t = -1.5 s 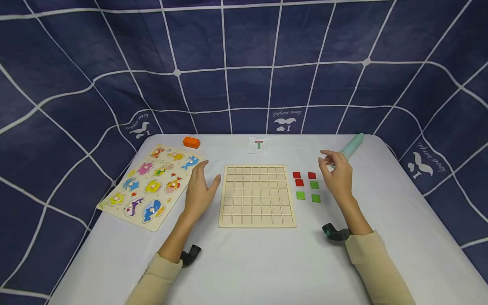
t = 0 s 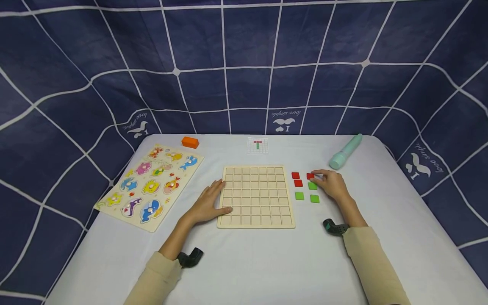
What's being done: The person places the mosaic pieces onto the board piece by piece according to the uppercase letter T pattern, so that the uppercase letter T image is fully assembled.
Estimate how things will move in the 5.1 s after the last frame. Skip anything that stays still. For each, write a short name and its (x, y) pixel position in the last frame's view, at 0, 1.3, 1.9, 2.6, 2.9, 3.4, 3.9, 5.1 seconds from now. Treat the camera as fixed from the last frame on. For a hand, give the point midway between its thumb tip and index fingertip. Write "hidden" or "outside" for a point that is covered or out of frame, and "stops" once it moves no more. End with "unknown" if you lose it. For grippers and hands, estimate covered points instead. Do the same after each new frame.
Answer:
red square mosaic tile: (310, 176) (272, 174) (263, 175) stops
right hand: (312, 178) (271, 175) (261, 176) (261, 177) (272, 174) (298, 173) stops

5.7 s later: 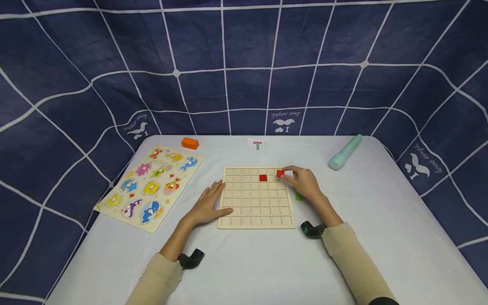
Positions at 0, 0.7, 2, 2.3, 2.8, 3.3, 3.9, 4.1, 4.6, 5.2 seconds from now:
red square mosaic tile: (281, 173) (259, 176) (254, 177) stops
red square mosaic tile: (298, 184) (298, 184) (298, 184) (298, 184) (298, 184) (298, 183) (298, 184) (298, 184) (287, 179) (256, 181)
right hand: (281, 174) (258, 177) (253, 178) (262, 180) (294, 183) (298, 185) (299, 186) (298, 186) (286, 182) (253, 182)

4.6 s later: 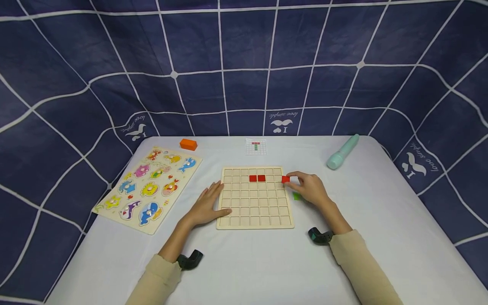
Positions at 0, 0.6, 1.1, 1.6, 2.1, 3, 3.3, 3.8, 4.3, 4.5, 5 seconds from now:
red square mosaic tile: (285, 179) (254, 181) (244, 178) stops
green square mosaic tile: (297, 197) (297, 197) (297, 197) (297, 197) (297, 197) (297, 197) (297, 197) (297, 197) (297, 195) (298, 193) (284, 192)
right hand: (284, 182) (251, 182) (241, 179) (242, 178) (242, 177) (281, 189) (297, 193) (297, 198) (298, 198) (298, 196) (283, 194)

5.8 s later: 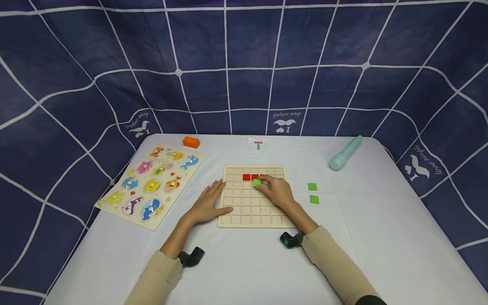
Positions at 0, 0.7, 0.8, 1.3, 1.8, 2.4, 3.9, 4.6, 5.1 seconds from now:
green square mosaic tile: (312, 186) (312, 186) (312, 186) (312, 186) (312, 186) (312, 186) (312, 186) (289, 186) (260, 189)
right hand: (255, 183) (253, 185) (253, 185) (253, 185) (261, 186) (307, 186) (313, 188) (289, 188) (259, 191)

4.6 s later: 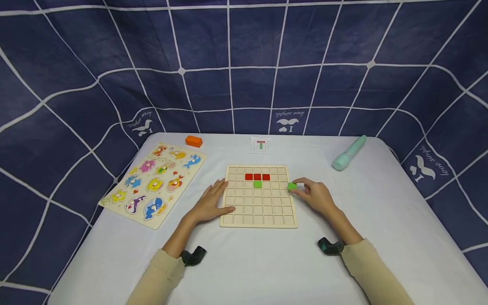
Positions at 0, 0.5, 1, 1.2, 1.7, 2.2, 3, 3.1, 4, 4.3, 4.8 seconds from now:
green square mosaic tile: (292, 186) (263, 189) (257, 190) stops
green square mosaic tile: (317, 200) (317, 200) (317, 200) (317, 200) (317, 200) (317, 200) (317, 200) (317, 200) (317, 200) (317, 200) (308, 198)
right hand: (291, 188) (261, 191) (255, 192) (255, 192) (255, 193) (260, 193) (314, 199) (317, 200) (317, 203) (318, 203) (306, 200)

